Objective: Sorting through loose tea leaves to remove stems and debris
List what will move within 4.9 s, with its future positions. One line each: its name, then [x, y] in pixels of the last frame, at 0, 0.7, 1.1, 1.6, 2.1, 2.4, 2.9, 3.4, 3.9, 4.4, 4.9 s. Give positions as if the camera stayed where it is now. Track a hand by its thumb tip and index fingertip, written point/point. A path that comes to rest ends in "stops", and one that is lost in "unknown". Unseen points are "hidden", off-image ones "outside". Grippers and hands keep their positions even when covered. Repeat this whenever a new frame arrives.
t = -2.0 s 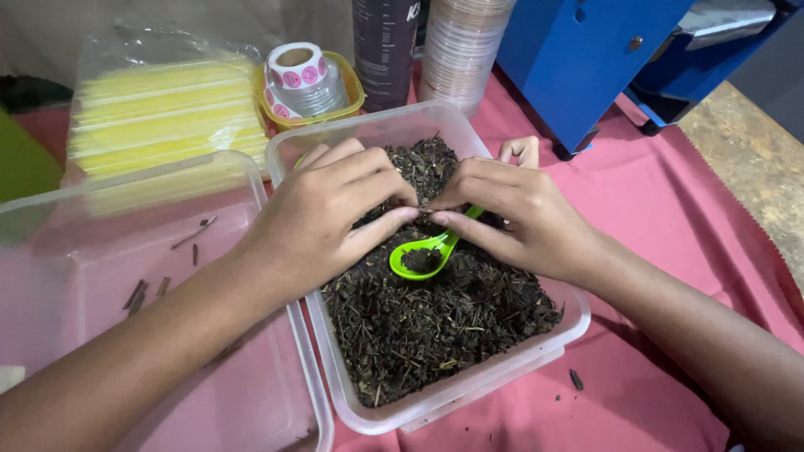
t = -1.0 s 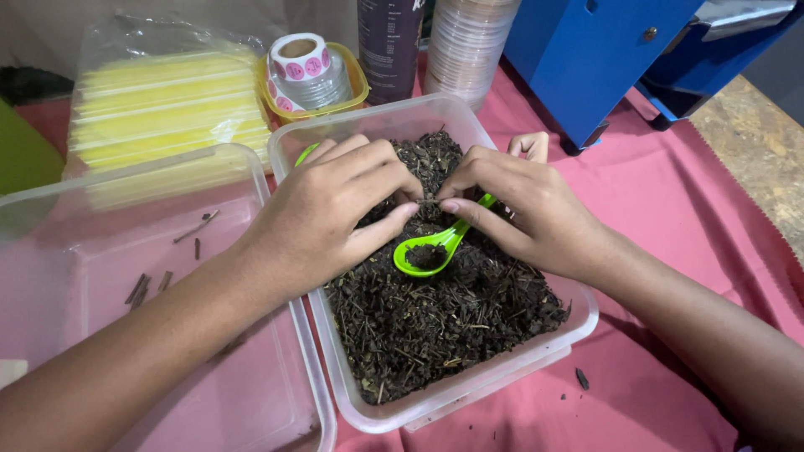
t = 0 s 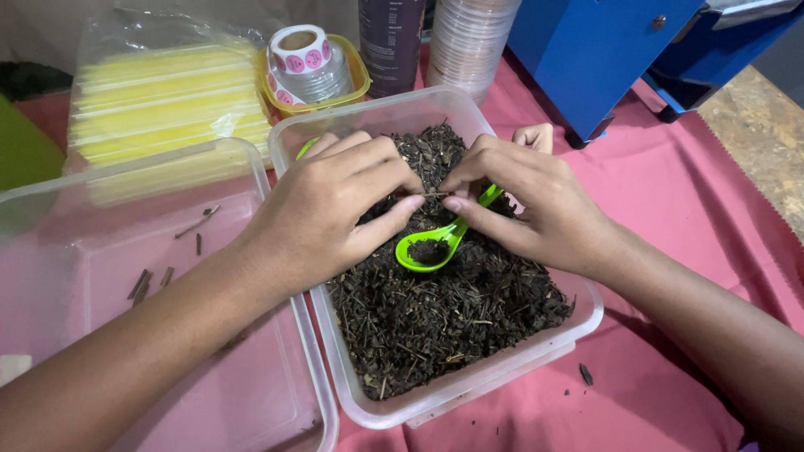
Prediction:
green plastic spoon: [451, 234] [451, 234] [451, 234] [451, 234] [451, 234] [449, 231] [439, 203] [435, 191] [446, 281] [451, 188] [466, 159]
thin brown tea stem: [432, 195] [431, 195] [431, 197] [429, 200] [429, 203] [420, 190] [411, 177] [397, 157] hidden hidden hidden
left hand: [421, 199]/[410, 194] [420, 196]/[415, 190] [419, 196]/[414, 194] [420, 196]/[411, 193] [422, 205]/[411, 204] [412, 190]/[401, 193] [404, 179]/[394, 180] [385, 161]/[380, 163] stops
right hand: [447, 204]/[446, 189] [448, 203]/[446, 195] [443, 211]/[444, 195] [441, 217]/[443, 207] [444, 210]/[448, 202] [468, 215]/[462, 208] [464, 188]/[466, 183] [458, 190]/[475, 175] [461, 245]/[472, 255] [470, 192]/[484, 186] [490, 166]/[480, 131]

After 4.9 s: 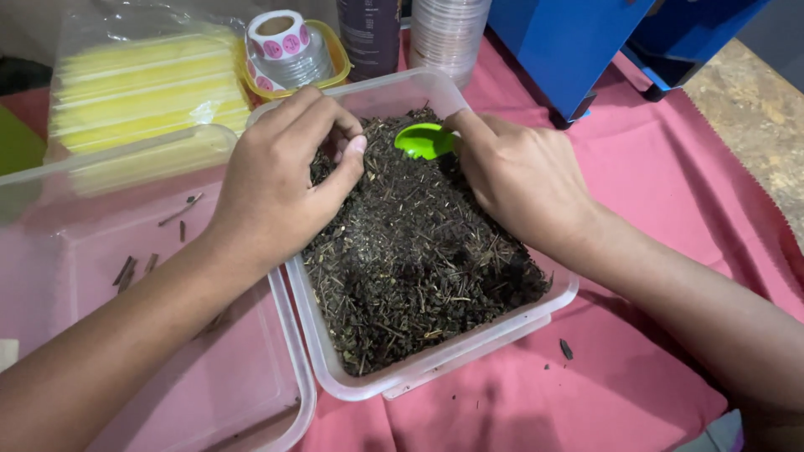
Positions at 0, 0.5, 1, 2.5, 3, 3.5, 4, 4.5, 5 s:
green plastic spoon: [440, 139] [424, 180] [413, 201] [443, 133] [437, 161] [416, 168] stops
right hand: [464, 146]/[453, 111] [432, 189]/[425, 174] [427, 208]/[462, 210] [485, 143]/[460, 126] [462, 165]/[453, 160] [438, 195]/[407, 219] [428, 200]/[424, 186] [432, 211]/[425, 200] [440, 232]/[432, 231]

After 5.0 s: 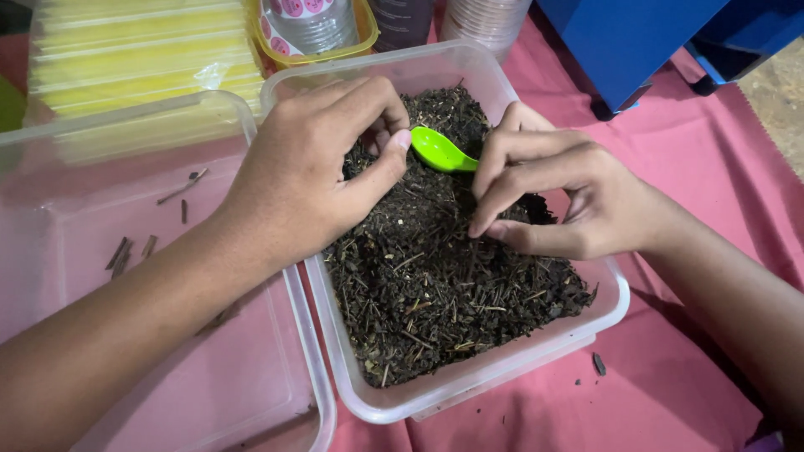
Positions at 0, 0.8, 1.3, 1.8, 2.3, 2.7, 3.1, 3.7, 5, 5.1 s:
green plastic spoon: [465, 162] [472, 165] [486, 125] [501, 106] [472, 143] [479, 122] [481, 141] [466, 161] [473, 170] [473, 170]
right hand: [483, 237]/[473, 235] [490, 164]/[504, 156] [512, 136]/[519, 126] [527, 133]/[518, 105] [504, 150]/[500, 157] [521, 125]/[495, 116] [508, 150]/[496, 137] [496, 164]/[456, 143] outside outside

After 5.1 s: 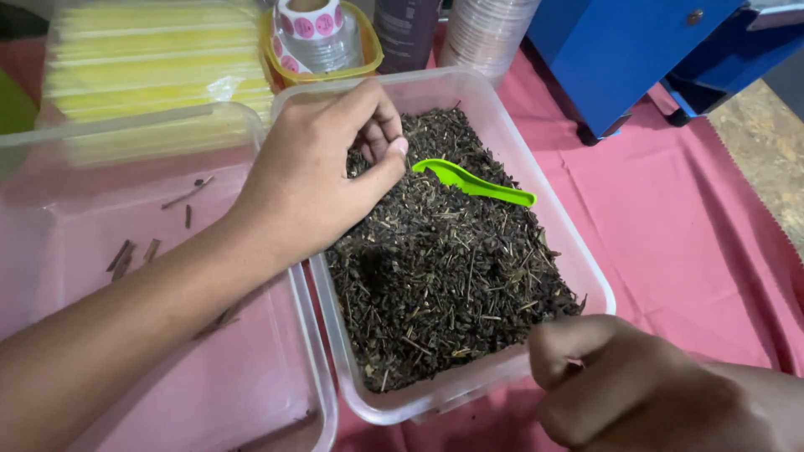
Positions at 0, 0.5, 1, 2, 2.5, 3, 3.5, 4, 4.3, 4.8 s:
green plastic spoon: [474, 186] [474, 186] [474, 186] [469, 162] [454, 177] [463, 149] [459, 144] [464, 169] [460, 182] [449, 163]
left hand: [398, 155]/[395, 150] [395, 155]/[391, 152] [392, 154]/[390, 151] [392, 154]/[390, 149] [394, 151]/[392, 152] [378, 132]/[369, 135] [368, 127]/[367, 131] [376, 134]/[370, 137] [378, 137]/[373, 136] [374, 130]/[369, 134]
right hand: outside/[702, 448] outside outside [508, 137]/[520, 145] [469, 165]/[486, 170] [503, 144]/[492, 143] [498, 142]/[483, 132] [483, 158]/[499, 169] [471, 178]/[468, 178] [485, 166]/[466, 146]

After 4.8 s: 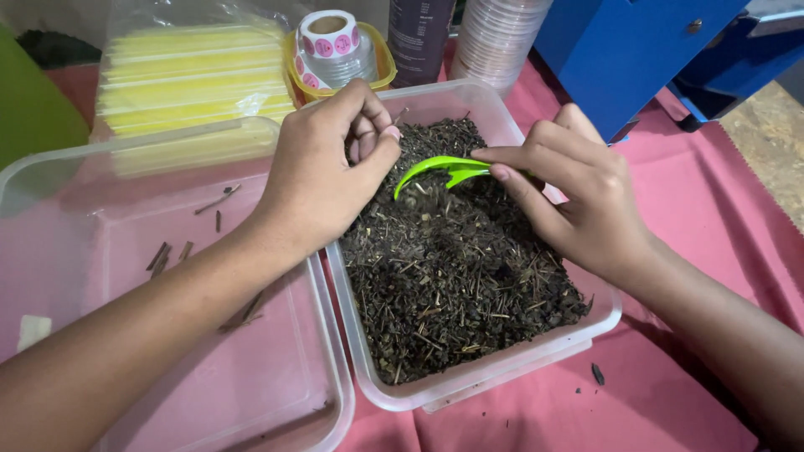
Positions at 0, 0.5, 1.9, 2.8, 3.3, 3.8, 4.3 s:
green plastic spoon: [460, 167] [473, 155] [480, 159] [462, 144] [470, 155] [466, 162] [470, 124]
right hand: [494, 169]/[476, 151] [495, 159]/[490, 139] [508, 151]/[491, 149] [504, 151]/[489, 133] [502, 150]/[499, 152] [521, 155]/[484, 143] [502, 150]/[486, 143]

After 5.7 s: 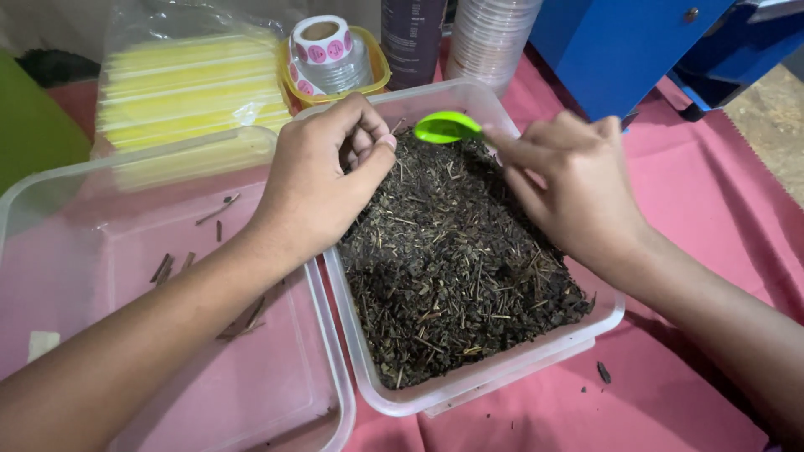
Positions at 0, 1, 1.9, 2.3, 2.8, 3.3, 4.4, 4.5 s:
green plastic spoon: [470, 128] [465, 133] [477, 128] [432, 158] [474, 118] [445, 160] [461, 155] [461, 152]
thin brown tea stem: [396, 127] [393, 122] [387, 118] [381, 114] [380, 114] [382, 114] [394, 133] [393, 136]
left hand: [384, 148]/[384, 153] [384, 144]/[384, 149] [379, 139]/[379, 143] [375, 132]/[375, 140] [374, 131]/[370, 139] [373, 132]/[372, 140] [389, 152]/[381, 150] [389, 156]/[382, 152]
right hand: [504, 161]/[484, 138] [491, 167]/[474, 138] [510, 150]/[496, 128] [479, 183]/[452, 150] [503, 149]/[491, 118] [489, 171]/[461, 157] [504, 149]/[478, 143] [502, 150]/[476, 140]

